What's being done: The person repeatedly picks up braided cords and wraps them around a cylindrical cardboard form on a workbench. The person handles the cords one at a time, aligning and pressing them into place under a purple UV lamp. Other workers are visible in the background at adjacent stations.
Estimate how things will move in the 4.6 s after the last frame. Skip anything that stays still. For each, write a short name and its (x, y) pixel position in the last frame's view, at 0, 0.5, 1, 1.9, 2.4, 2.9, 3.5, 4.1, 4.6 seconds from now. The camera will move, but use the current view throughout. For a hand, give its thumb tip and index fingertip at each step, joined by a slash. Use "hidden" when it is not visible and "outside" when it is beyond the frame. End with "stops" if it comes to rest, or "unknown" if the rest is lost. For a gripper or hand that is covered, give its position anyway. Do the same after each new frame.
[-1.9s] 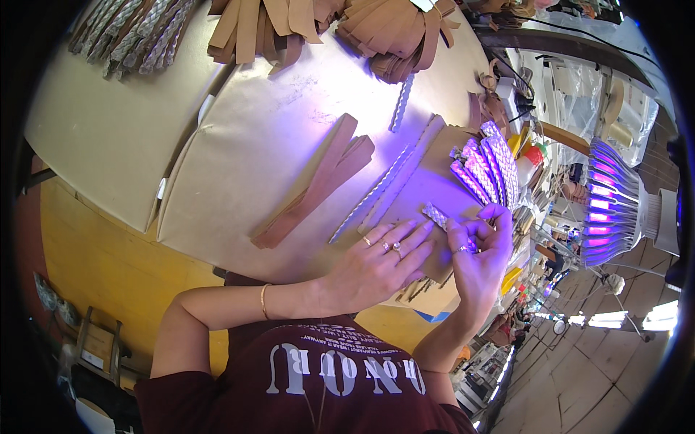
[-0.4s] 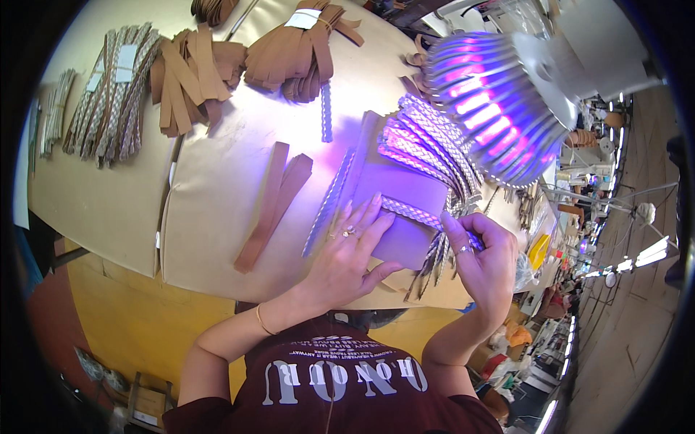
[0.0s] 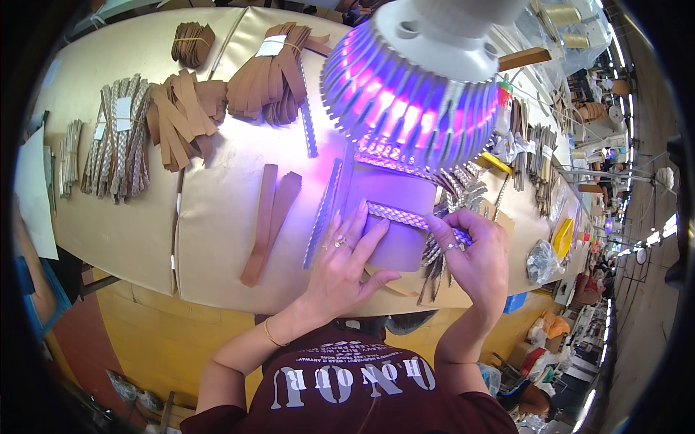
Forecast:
silver braided cord: (413, 220) (403, 221) (390, 218) (396, 222) (384, 222) (391, 223) (430, 148) hidden hidden
brown leather strip: (265, 215) (265, 215) (265, 215) (265, 215) (265, 215) (265, 215) (265, 215) (263, 200) (200, 248)
left hand: (399, 276)/(383, 220) (392, 275)/(374, 222) (395, 283)/(379, 227) (400, 282)/(391, 224) (393, 285)/(384, 228) (393, 277)/(385, 228) (436, 179)/(436, 117) (275, 187)/(261, 176) (191, 220)/(193, 212)
right hand: (431, 220)/(447, 226) (418, 222)/(429, 227) (409, 217)/(419, 229) (426, 224)/(427, 235) (411, 221)/(412, 237) (417, 224)/(415, 228) (459, 163)/(462, 170) (361, 284)/(371, 273) (274, 252)/(284, 227)

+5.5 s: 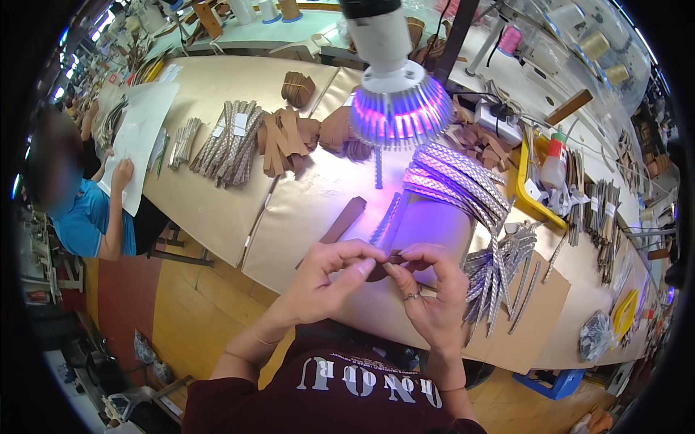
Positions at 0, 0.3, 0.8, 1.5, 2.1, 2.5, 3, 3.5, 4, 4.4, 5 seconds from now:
brown leather strip: (383, 266) (405, 261) (341, 232) (434, 269) (431, 226) (425, 229) (423, 231) (425, 229) (441, 236) (434, 233) (434, 233)
tan backing paper strip: hidden hidden (354, 295) (307, 217) stops
silver braided cord: (526, 296) (526, 296) (526, 296) (526, 296) (526, 296) (526, 296) (526, 296) (526, 296) (526, 296) (531, 283) (538, 288)
left hand: (369, 268)/(381, 257) (393, 259)/(401, 258) (307, 191)/(320, 191) (391, 249)/(399, 242) (380, 194)/(385, 201) (374, 203)/(380, 208) (370, 206)/(375, 210) (387, 208)/(395, 211) (386, 211)/(390, 213) (378, 215)/(383, 203) (377, 229)/(384, 220)
right hand: (390, 267)/(405, 255) (407, 270)/(420, 260) (397, 341)/(407, 334) (433, 280)/(465, 232) (480, 266)/(476, 264) (467, 260)/(465, 253) (461, 265)/(472, 263) (462, 253)/(473, 242) (481, 257)/(486, 256) (524, 284)/(535, 285) (534, 296)/(530, 299)

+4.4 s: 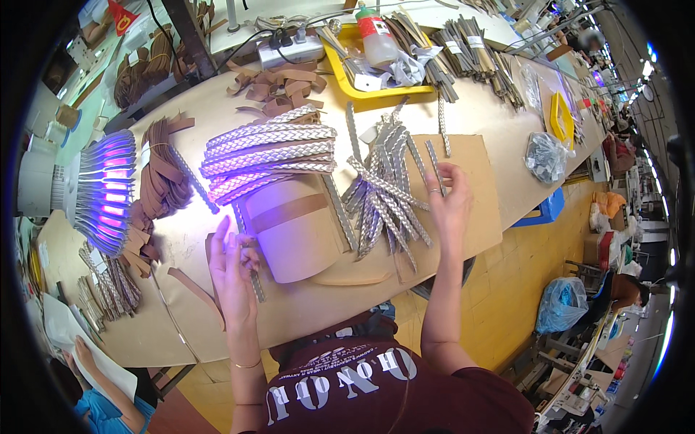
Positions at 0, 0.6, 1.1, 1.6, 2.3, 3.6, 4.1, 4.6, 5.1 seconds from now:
silver braided cord: (435, 168) (447, 168) (205, 213) (217, 209) (224, 207) (273, 211) (280, 214) stops
left hand: (233, 238)/(232, 220) (230, 264)/(230, 249) (211, 208)/(225, 190) (181, 218)/(184, 194) (194, 220)/(190, 199) (302, 260)/(268, 232) (318, 260)/(284, 227) (319, 261)/(284, 227) (316, 263)/(277, 226)
right hand: (428, 173)/(441, 166) (448, 177)/(448, 181) (284, 218)/(261, 205) (284, 210)/(291, 161) (296, 200)/(296, 164) (286, 203)/(308, 202) (285, 207)/(309, 208) (281, 210)/(306, 210) (295, 206)/(323, 195)

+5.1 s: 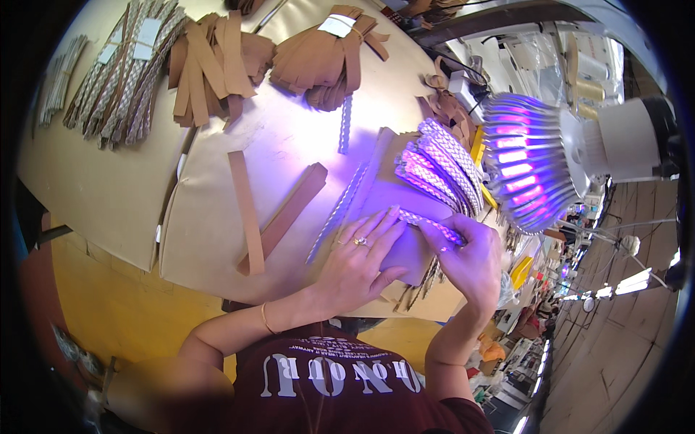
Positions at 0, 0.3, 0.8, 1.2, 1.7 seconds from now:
silver braided cord: (430, 226) (434, 228) (425, 227) (415, 219) (422, 222)
left hand: (405, 271)/(398, 221) (399, 268)/(394, 221) (400, 274)/(399, 219) (401, 282)/(418, 228) (405, 274)/(416, 220)
right hand: (430, 224)/(445, 232) (444, 232)/(455, 241) (434, 230)/(441, 237) (423, 222)/(423, 228) (433, 227)/(436, 232)

